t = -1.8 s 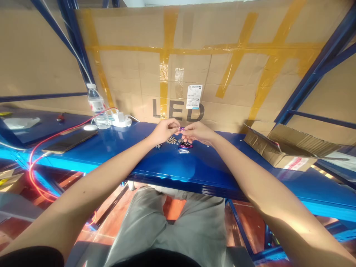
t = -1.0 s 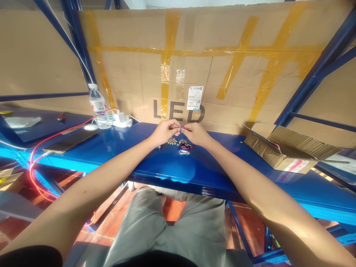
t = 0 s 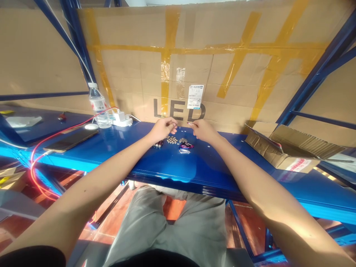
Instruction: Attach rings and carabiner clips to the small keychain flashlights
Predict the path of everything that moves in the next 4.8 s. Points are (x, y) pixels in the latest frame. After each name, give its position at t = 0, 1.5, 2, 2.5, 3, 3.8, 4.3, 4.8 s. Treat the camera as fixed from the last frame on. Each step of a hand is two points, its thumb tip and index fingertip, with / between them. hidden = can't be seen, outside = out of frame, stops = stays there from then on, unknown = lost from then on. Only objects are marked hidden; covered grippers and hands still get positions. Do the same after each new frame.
magenta keychain flashlight: (190, 125) (184, 142) hidden hidden hidden hidden hidden hidden
green keychain flashlight: hidden (167, 130) (167, 130) (167, 130) (167, 130) (166, 122) (182, 123) (182, 128)
left hand: (178, 124)/(177, 125) (165, 124)/(162, 128) (164, 125)/(161, 129) (163, 123)/(161, 129) (161, 125)/(161, 129) (162, 122)/(166, 122) (175, 124)/(182, 124) (178, 128)/(180, 131)
right hand: (190, 124)/(190, 132) (185, 148)/(189, 148) (190, 140)/(186, 139) (189, 136)/(186, 139) (188, 138)/(185, 141) (189, 133)/(184, 129) (181, 126)/(183, 129) (186, 128)/(189, 134)

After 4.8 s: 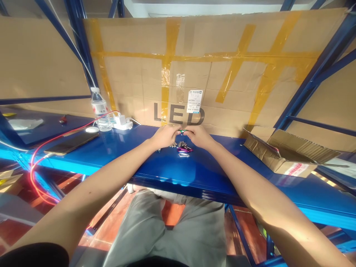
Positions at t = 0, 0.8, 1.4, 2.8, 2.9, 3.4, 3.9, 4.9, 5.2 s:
green keychain flashlight: (182, 132) (190, 131) (191, 131) (191, 132) (191, 132) (189, 133) (189, 133) (189, 133) (186, 132)
green keychain flashlight: hidden hidden hidden hidden hidden (168, 133) (141, 141) (143, 142) (144, 142)
small metal ring: hidden hidden hidden hidden hidden hidden hidden (160, 122) (183, 129)
left hand: (178, 131)/(180, 135) (167, 133)/(170, 134) (162, 141)/(169, 142) (166, 136)/(167, 135) (167, 133)/(167, 132) (172, 126)/(174, 124) (145, 138)/(144, 135) (160, 127)/(161, 127) (183, 134)/(186, 130)

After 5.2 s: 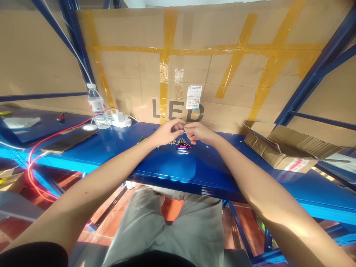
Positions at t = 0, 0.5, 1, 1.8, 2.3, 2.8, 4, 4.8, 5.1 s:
green keychain flashlight: (185, 129) (184, 128) (183, 129) (183, 127) (186, 123) hidden (183, 143) stops
left hand: (182, 131)/(185, 127) (181, 131)/(181, 129) (179, 130)/(179, 130) (181, 131)/(179, 131) (177, 130)/(180, 127) (175, 131)/(175, 131) (148, 117)/(150, 118) (146, 131)/(146, 132) (147, 132)/(148, 132)
right hand: (183, 131)/(188, 134) (182, 131)/(186, 134) (183, 130)/(183, 135) (181, 128)/(182, 132) (183, 121)/(184, 125) unknown

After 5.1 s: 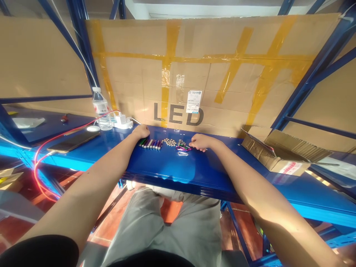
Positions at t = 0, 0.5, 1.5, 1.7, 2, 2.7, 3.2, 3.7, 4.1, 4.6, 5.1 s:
purple keychain flashlight: (160, 145) (160, 145) (160, 145) (160, 145) (159, 143) (178, 136) (185, 131) (184, 131) (184, 131) (182, 132) (181, 134)
left hand: (148, 134)/(149, 134) (151, 135)/(152, 135) (151, 137)/(151, 137) (163, 144)/(164, 140) (161, 151)/(165, 143) (180, 145)/(181, 134) (163, 135)/(165, 137) (162, 140)/(165, 139) (163, 137)/(166, 135) (170, 131)/(172, 132) (173, 134)/(172, 133)
right hand: (189, 146)/(195, 147) (189, 146)/(195, 148) (188, 148)/(194, 148) (188, 148)/(194, 148) (188, 146)/(194, 148) (177, 136)/(179, 140) (184, 133)/(185, 135) (183, 134)/(185, 136) (183, 134)/(185, 136) (182, 136)/(184, 138) (180, 137)/(182, 138)

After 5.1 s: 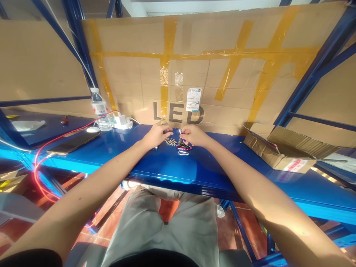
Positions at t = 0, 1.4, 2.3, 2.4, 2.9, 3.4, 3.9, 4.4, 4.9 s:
small metal ring: hidden (175, 149) (177, 134) (177, 134) (178, 135) (179, 135) (179, 136) hidden hidden
left hand: (173, 133)/(172, 133) (174, 152)/(176, 151) (175, 135)/(177, 134) (176, 135)/(177, 135) (179, 136)/(181, 136) (180, 137)/(180, 136) (177, 138)/(178, 137) (177, 134)/(176, 133) (175, 145)/(174, 145)
right hand: (180, 136)/(182, 137) (183, 139)/(184, 139) (183, 140)/(180, 139) (182, 139)/(181, 139) (182, 137)/(182, 138) (182, 137)/(184, 137) (182, 137)/(180, 138) (181, 133)/(180, 136) (179, 143)/(177, 143)

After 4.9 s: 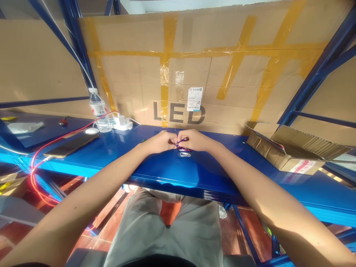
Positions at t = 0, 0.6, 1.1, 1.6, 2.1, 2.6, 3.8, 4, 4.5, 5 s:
left hand: (176, 147)/(176, 146) (176, 151)/(177, 151) (175, 148)/(176, 150) (173, 148)/(170, 152) (173, 149)/(176, 151) (175, 147)/(175, 144) (183, 137)/(181, 135) (183, 138)/(182, 136) (174, 128)/(175, 129) (178, 139)/(184, 139)
right hand: (181, 144)/(179, 144) (183, 143)/(181, 144) (185, 140)/(183, 142) (186, 143)/(183, 143) (186, 142)/(184, 143) (185, 142)/(183, 140) (181, 143)/(180, 139) (182, 143)/(180, 139) (184, 143)/(181, 138) (184, 141)/(183, 135)

